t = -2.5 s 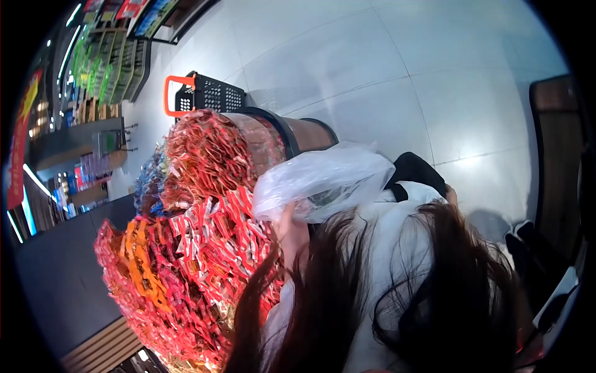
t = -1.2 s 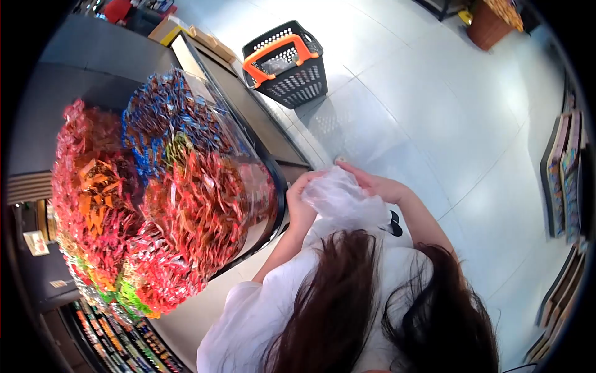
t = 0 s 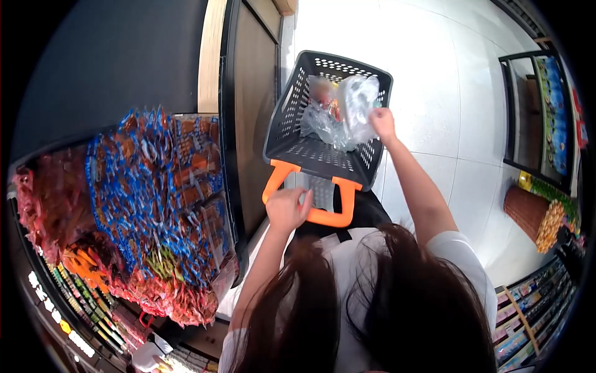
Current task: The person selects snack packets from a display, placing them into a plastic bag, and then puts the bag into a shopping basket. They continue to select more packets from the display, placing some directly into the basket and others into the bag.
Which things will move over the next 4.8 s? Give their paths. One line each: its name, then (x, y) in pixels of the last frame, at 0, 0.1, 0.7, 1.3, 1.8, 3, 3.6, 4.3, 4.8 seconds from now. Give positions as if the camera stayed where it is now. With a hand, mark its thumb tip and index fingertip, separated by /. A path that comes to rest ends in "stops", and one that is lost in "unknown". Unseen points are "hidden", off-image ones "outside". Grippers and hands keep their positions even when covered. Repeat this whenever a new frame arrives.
black shopping basket with orange handle: (328, 126) (329, 125) (331, 116) (341, 72) (355, 20) outside outside outside outside
clear plastic bag with a few greenish packets: (359, 107) (346, 113) (320, 99) (346, 67) (353, 1) outside outside outside outside
clear plastic bag of red and gold snack packets: (322, 91) (318, 81) (320, 69) (347, 33) outside outside outside outside outside
left hand: (310, 193)/(303, 195) (308, 192)/(302, 195) (306, 179)/(301, 181) (322, 94)/(316, 100) (354, 2)/(348, 10) outside outside outside outside
right hand: (371, 117)/(371, 111) (357, 119)/(357, 112) (326, 150)/(322, 144) (326, 128)/(333, 122) (357, 22)/(369, 20) outside outside outside outside

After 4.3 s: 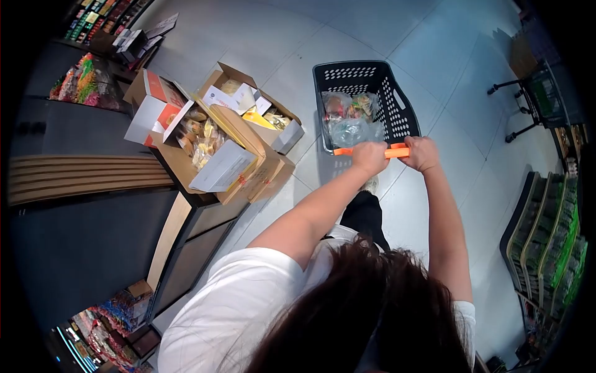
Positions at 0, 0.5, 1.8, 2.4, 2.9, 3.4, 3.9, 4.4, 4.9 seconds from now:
black shopping basket with orange handle: (363, 110) (343, 49) outside outside outside outside outside outside (142, 9)
clear plastic bag with a few greenish packets: (352, 132) (341, 69) outside outside outside outside outside (155, 1) (145, 11)
clear plastic bag of red and gold snack packets: (337, 106) (325, 51) outside outside outside outside outside (149, 5) (139, 15)
left hand: (387, 155)/(382, 152) (362, 85)/(354, 82) outside outside outside outside outside outside (152, 1)/(150, 2)
right hand: (399, 151)/(409, 147) (375, 81)/(380, 73) outside outside outside outside outside outside outside

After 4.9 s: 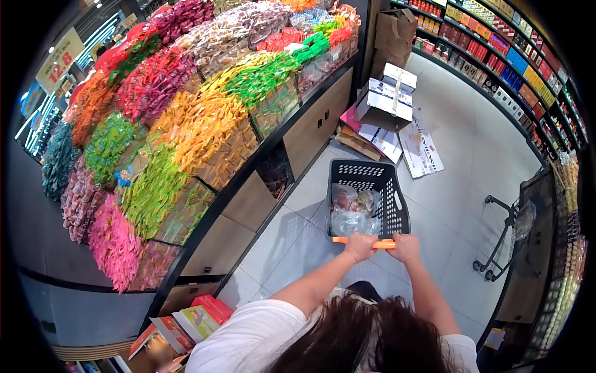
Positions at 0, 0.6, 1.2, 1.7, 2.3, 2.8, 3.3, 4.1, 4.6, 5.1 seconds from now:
black shopping basket with orange handle: (366, 200) (364, 161) (377, 148) (381, 161) (383, 163) stops
clear plastic bag with a few greenish packets: (352, 223) (355, 183) (374, 168) (377, 174) (380, 174) (378, 173) (377, 170) (380, 162) stops
clear plastic bag of red and gold snack packets: (345, 198) (351, 148) (361, 132) (357, 142) (357, 141) (353, 139) (355, 133) (366, 125) (357, 144) (357, 156)
left hand: (375, 247)/(372, 243) (374, 186)/(370, 182) (410, 155)/(411, 146) (382, 50)/(377, 58) (348, 34)/(343, 40) (309, 35)/(305, 42) (317, 36)/(316, 29) (298, 69)/(294, 53) (297, 70)/(289, 55) unknown
right hand: (386, 247)/(395, 243) (386, 186)/(393, 182) (427, 159)/(427, 155) (443, 159)/(441, 157) (444, 165)/(442, 162) (446, 163)/(442, 159) (448, 154)/(445, 151) (392, 133)/(391, 134) (360, 153)/(357, 154) (356, 161)/(355, 164)

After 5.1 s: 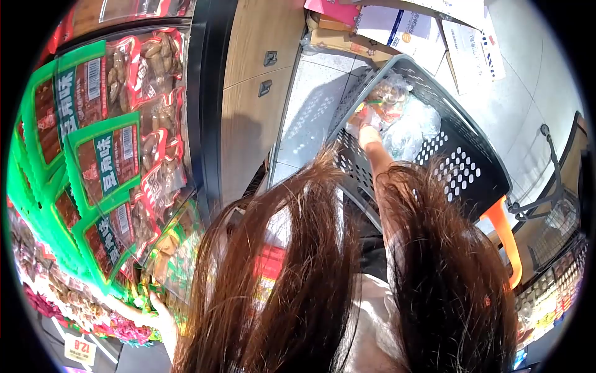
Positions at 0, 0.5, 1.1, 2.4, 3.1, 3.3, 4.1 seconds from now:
clear plastic bag of red and gold snack packets: (366, 120) (366, 120) (375, 155) hidden (60, 288) stops
right hand: (364, 130)/(362, 128) (369, 141)/(370, 142) (395, 173)/(388, 171) unknown

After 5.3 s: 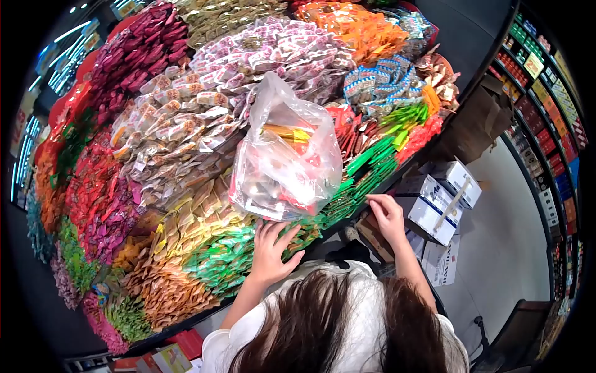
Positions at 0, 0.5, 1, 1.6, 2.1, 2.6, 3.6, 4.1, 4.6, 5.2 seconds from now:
clear plastic bag of red and gold snack packets: (286, 159) (286, 142) (282, 157) (285, 166) (284, 162) (278, 177) (245, 164) (237, 191) (243, 192) (245, 179)
left hand: (300, 253)/(297, 227) (345, 195)/(358, 182) (314, 167)/(317, 125) (317, 173)/(321, 147) (331, 188)/(328, 180) (260, 197)/(229, 179) (187, 165)/(182, 153) (202, 195)/(193, 174) (214, 204)/(198, 179) (260, 237)/(228, 205)
right hand: (373, 204)/(370, 197) (346, 163)/(327, 151) (325, 153)/(309, 146) (345, 169)/(330, 159) (348, 188)/(308, 162) (332, 161)/(299, 136) (253, 84)/(258, 94) (247, 156)/(222, 159) (255, 146)/(226, 141) (283, 182)/(256, 166)

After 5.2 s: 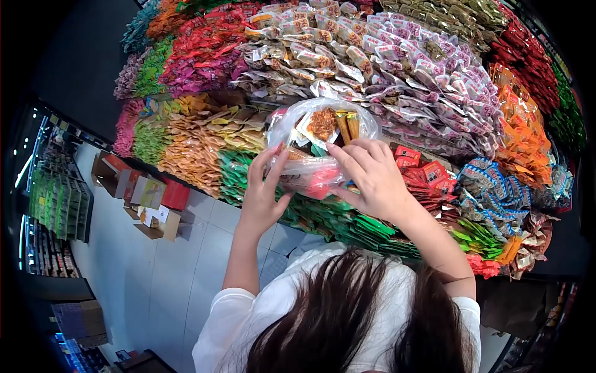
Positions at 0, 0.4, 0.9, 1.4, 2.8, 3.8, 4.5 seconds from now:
red-edged orange snack packet: hidden (319, 173) (314, 176) (303, 178) (391, 246) (393, 243) (458, 249)
red-edged orange snack packet: hidden hidden hidden (305, 168) (395, 266) (444, 286) (467, 300)
left hand: (287, 195)/(288, 151) (294, 187)/(288, 154) (300, 197)/(289, 163) (295, 193)/(281, 159) (396, 263)/(393, 233) (395, 249)/(407, 243) (462, 249)/(460, 260)
right hand: (342, 181)/(335, 149) (341, 214)/(335, 200) (336, 196)/(335, 154) (322, 188)/(326, 170) (409, 263)/(418, 242) (451, 294)/(456, 287) (467, 309)/(475, 306)

